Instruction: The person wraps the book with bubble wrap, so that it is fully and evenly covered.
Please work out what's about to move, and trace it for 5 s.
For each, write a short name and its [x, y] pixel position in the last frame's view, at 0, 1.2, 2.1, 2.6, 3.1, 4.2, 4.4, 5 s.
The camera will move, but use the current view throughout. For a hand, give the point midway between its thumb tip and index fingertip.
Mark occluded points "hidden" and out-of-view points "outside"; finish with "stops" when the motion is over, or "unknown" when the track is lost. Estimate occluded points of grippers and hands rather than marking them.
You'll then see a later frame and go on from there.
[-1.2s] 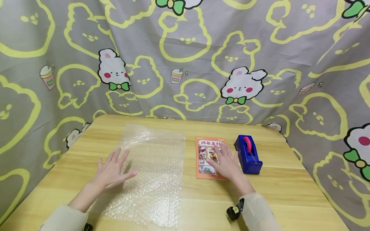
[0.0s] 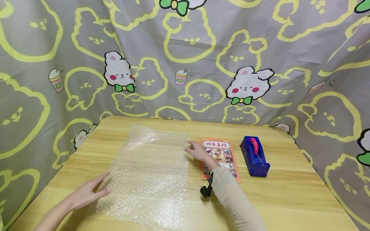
left hand: [108, 182] [104, 189] [99, 187] [97, 185] [97, 184] [111, 177] [128, 171] [150, 165]
right hand: [186, 145] [184, 149] [183, 160] [183, 162] [183, 162] [184, 161] [186, 160] [199, 158]

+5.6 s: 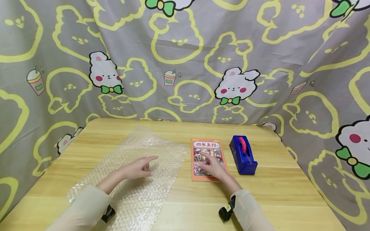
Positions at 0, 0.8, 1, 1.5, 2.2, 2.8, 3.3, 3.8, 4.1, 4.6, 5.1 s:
orange illustrated book: [209, 159] [209, 159] [209, 159] [209, 159] [209, 159] [209, 159] [211, 158] [211, 155] [207, 155] [198, 156] [185, 156]
left hand: [155, 166] [180, 164] [183, 164] [193, 167] [200, 167] [199, 161] [202, 159] [202, 155] [197, 153] [186, 151] [174, 151]
right hand: [198, 159] [206, 160] [209, 160] [217, 161] [220, 164] [220, 164] [223, 166] [223, 162] [220, 159] [213, 160] [202, 159]

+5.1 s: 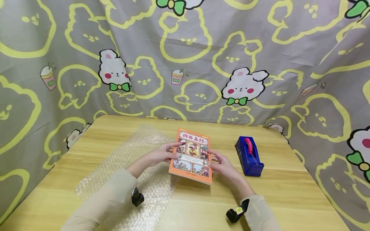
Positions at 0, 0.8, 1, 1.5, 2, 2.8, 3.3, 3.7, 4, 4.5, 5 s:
orange illustrated book: [191, 155] [170, 156] [166, 155] [156, 158] [147, 162] [144, 166] stops
left hand: [180, 150] [156, 155] [151, 157] [141, 161] [131, 166] [130, 170] [129, 170] [130, 170] [130, 170] [127, 172] [128, 173]
right hand: [208, 158] [186, 155] [181, 154] [171, 157] [162, 160] [159, 163] stops

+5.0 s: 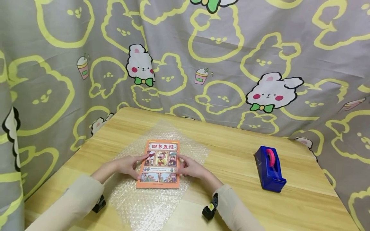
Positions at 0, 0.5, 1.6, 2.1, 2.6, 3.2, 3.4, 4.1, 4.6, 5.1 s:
clear bubble wrap sheet: [157, 171] [157, 171] [158, 170] [158, 169] [159, 164] stops
right hand: [176, 164] [180, 184] [179, 216] [173, 209] [161, 192] [160, 180] [161, 180] [162, 180] [164, 178] [164, 177]

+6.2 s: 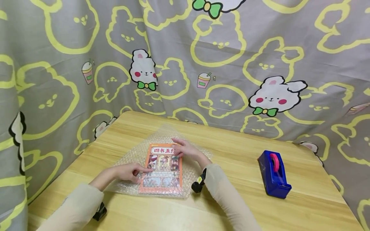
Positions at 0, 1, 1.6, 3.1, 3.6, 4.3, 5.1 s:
left hand: [147, 178] [146, 178] [146, 178] [151, 177] [155, 174] stops
right hand: [173, 143] [182, 133] [171, 134] [174, 147] [185, 143] [198, 142] [205, 152]

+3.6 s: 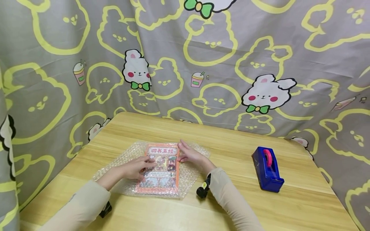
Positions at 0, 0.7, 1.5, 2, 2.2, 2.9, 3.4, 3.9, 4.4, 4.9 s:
clear bubble wrap sheet: [157, 169] [157, 169] [157, 169] [155, 168] [153, 169] [151, 169] stops
right hand: [180, 142] [193, 140] [200, 151] [189, 152] [185, 149] [172, 151] [167, 155] [162, 160] [159, 163] [159, 164]

